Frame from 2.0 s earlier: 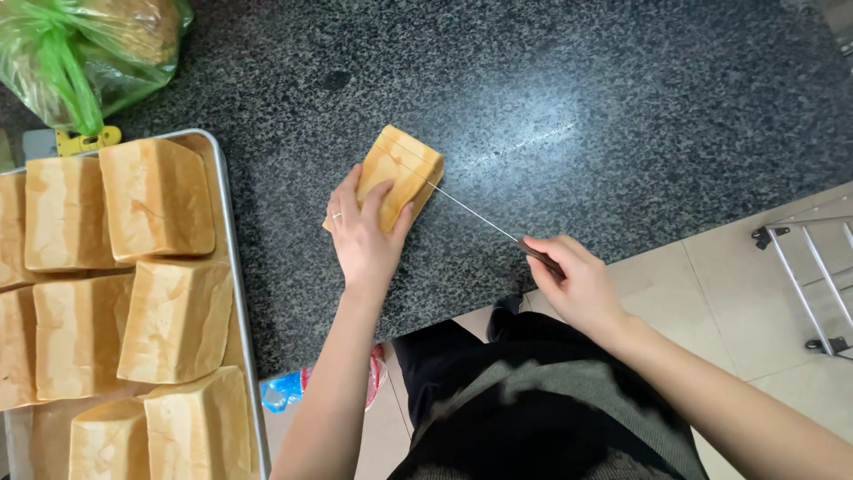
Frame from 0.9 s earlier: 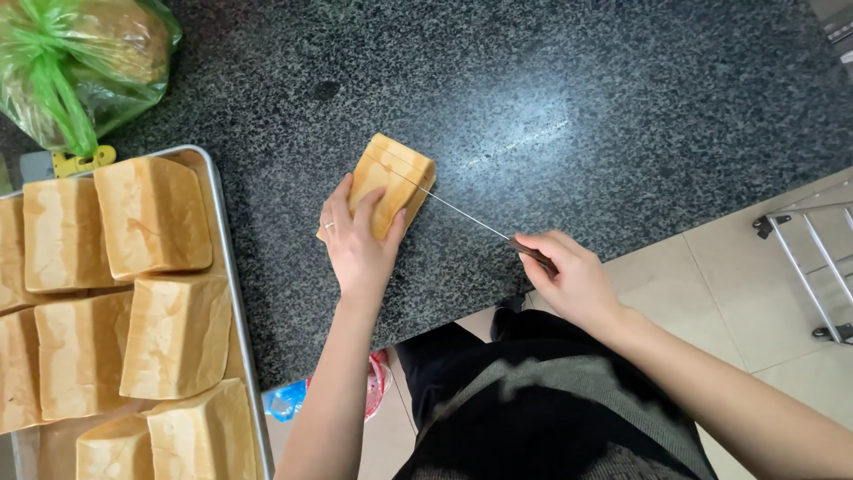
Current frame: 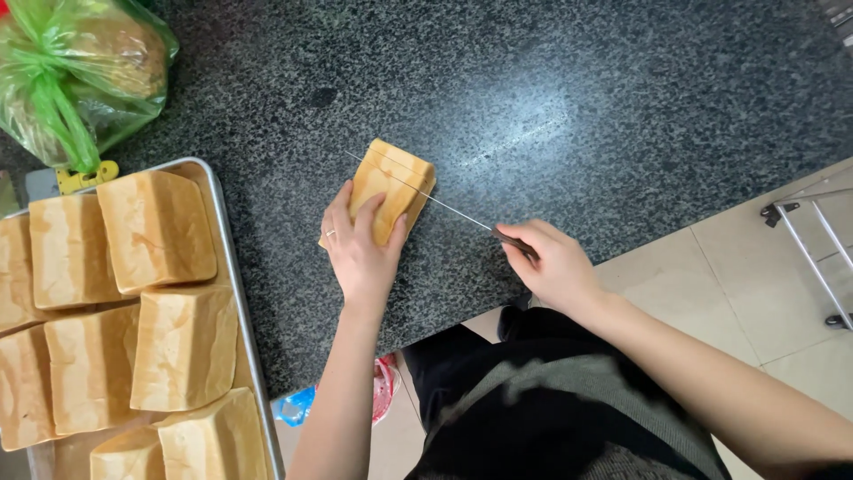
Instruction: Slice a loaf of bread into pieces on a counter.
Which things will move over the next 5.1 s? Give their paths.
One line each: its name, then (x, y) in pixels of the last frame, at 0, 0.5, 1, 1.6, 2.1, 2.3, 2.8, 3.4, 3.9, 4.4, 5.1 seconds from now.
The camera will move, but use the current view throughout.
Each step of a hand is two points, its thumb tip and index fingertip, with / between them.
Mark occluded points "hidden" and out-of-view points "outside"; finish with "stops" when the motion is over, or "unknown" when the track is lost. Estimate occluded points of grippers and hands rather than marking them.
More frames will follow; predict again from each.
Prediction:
bread knife with dark handle: (446, 207) (401, 180) (445, 205) (408, 182) (447, 204) (456, 209) (392, 175) (449, 209) (401, 180) (440, 202) (394, 175)
right hand: (505, 247)/(495, 231) (461, 221)/(451, 206) (501, 246)/(492, 229) (466, 220)/(457, 207) (508, 245)/(497, 229) (516, 251)/(505, 234) (452, 215)/(445, 203) (508, 250)/(500, 233) (457, 219)/(450, 205) (498, 245)/(492, 228) (453, 217)/(450, 207)

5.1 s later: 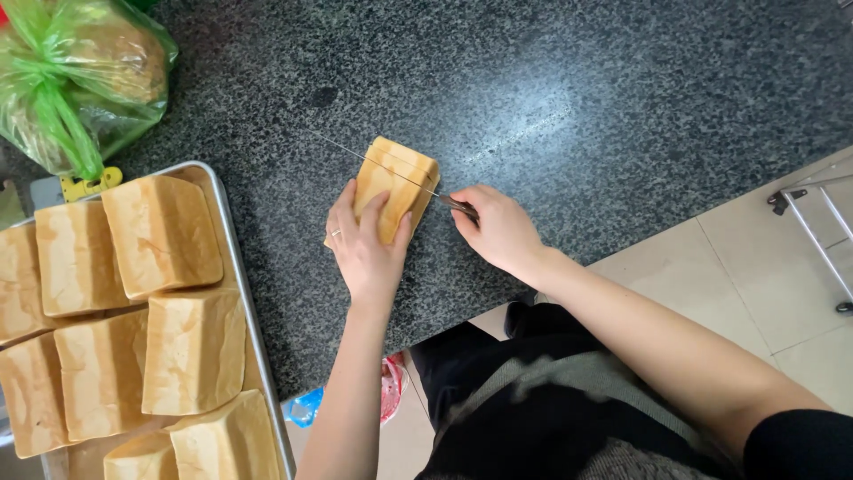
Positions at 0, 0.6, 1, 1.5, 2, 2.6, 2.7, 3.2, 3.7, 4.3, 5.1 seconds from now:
bread knife with dark handle: (397, 173) (461, 208) (420, 185) (416, 184) (454, 207) (411, 183) (429, 192) (457, 207) (398, 176) (457, 210) (434, 196)
right hand: (458, 214)/(454, 204) (521, 249)/(517, 236) (481, 225)/(477, 213) (478, 226)/(474, 213) (511, 247)/(507, 234) (474, 223)/(471, 211) (490, 233)/(487, 220) (515, 246)/(511, 233) (460, 218)/(459, 208) (514, 248)/(511, 235) (493, 237)/(491, 223)

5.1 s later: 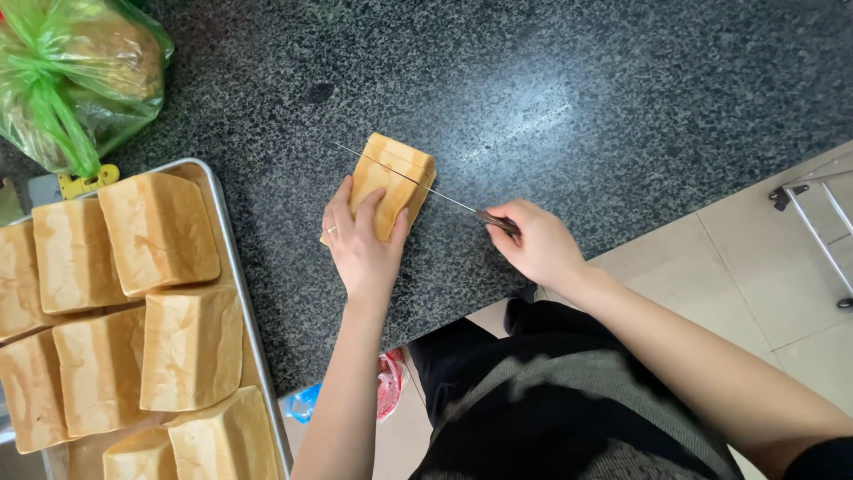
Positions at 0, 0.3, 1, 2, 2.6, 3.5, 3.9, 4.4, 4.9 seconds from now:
bread knife with dark handle: (431, 191) (463, 208) (402, 176) (401, 177) (420, 182) (419, 186) (408, 181) (445, 201) (411, 183)
right hand: (490, 231)/(488, 218) (519, 249)/(517, 235) (466, 215)/(462, 205) (464, 217)/(461, 205) (484, 222)/(482, 209) (478, 227)/(476, 216) (469, 222)/(467, 211) (503, 243)/(500, 230) (470, 224)/(469, 214)

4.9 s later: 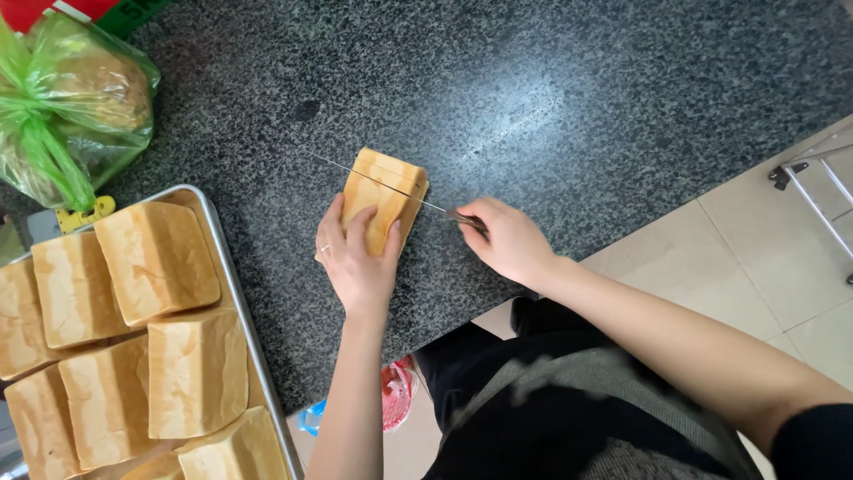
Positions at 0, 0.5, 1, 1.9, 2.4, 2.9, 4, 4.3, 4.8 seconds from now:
bread knife with dark handle: (401, 192) (443, 212) (400, 194) (387, 187) (448, 214) (387, 185) (385, 188) (430, 207) (400, 196)
right hand: (464, 228)/(462, 218) (504, 247)/(500, 235) (462, 229)/(460, 218) (453, 223)/(451, 212) (509, 249)/(506, 237) (449, 221)/(447, 211) (449, 220)/(440, 211) (493, 240)/(486, 228) (465, 228)/(457, 218)

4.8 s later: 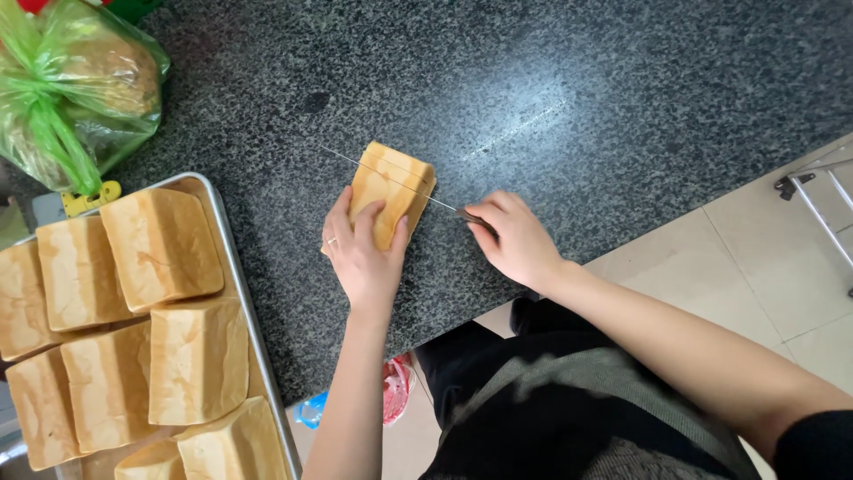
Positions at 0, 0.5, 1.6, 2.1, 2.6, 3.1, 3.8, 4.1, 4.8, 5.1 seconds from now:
golden bread loaf: (384, 199) (383, 199) (381, 199) (382, 197) (381, 199) (383, 199) (383, 199) (383, 199) (410, 191) (415, 193)
bread knife with dark handle: (411, 189) (440, 203) (453, 209) (389, 178) (451, 209) (404, 188) (457, 211) (392, 180) (548, 165) (478, 187)
left hand: (407, 216)/(384, 205) (405, 216)/(382, 207) (404, 217)/(381, 207) (406, 218)/(382, 207) (404, 218)/(381, 208) (406, 218)/(382, 207) (407, 219)/(383, 208) (407, 219)/(383, 209) (417, 231)/(396, 202) (416, 232)/(401, 202)
right hand: (474, 225)/(466, 214) (503, 239)/(496, 227) (510, 245)/(499, 225) (452, 217)/(439, 206) (508, 246)/(494, 231) (465, 223)/(451, 211) (515, 247)/(502, 230) (452, 216)/(441, 202) (592, 242)/(591, 219) (531, 262)/(529, 236)

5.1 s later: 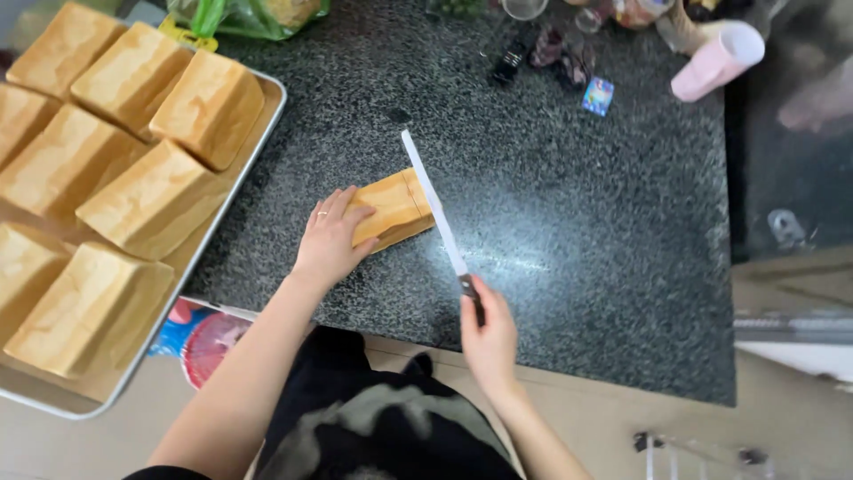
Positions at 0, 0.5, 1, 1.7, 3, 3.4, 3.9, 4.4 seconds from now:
bread knife with dark handle: (443, 224) (429, 239) (413, 193) (406, 184) (450, 226) (412, 189) (454, 224) (415, 187)
right hand: (464, 300)/(469, 278) (463, 305)/(466, 283) (446, 241)/(443, 222) (441, 231)/(434, 212) (493, 279)/(481, 256) (449, 233)/(440, 214) (497, 277)/(484, 255) (455, 239)/(445, 219)

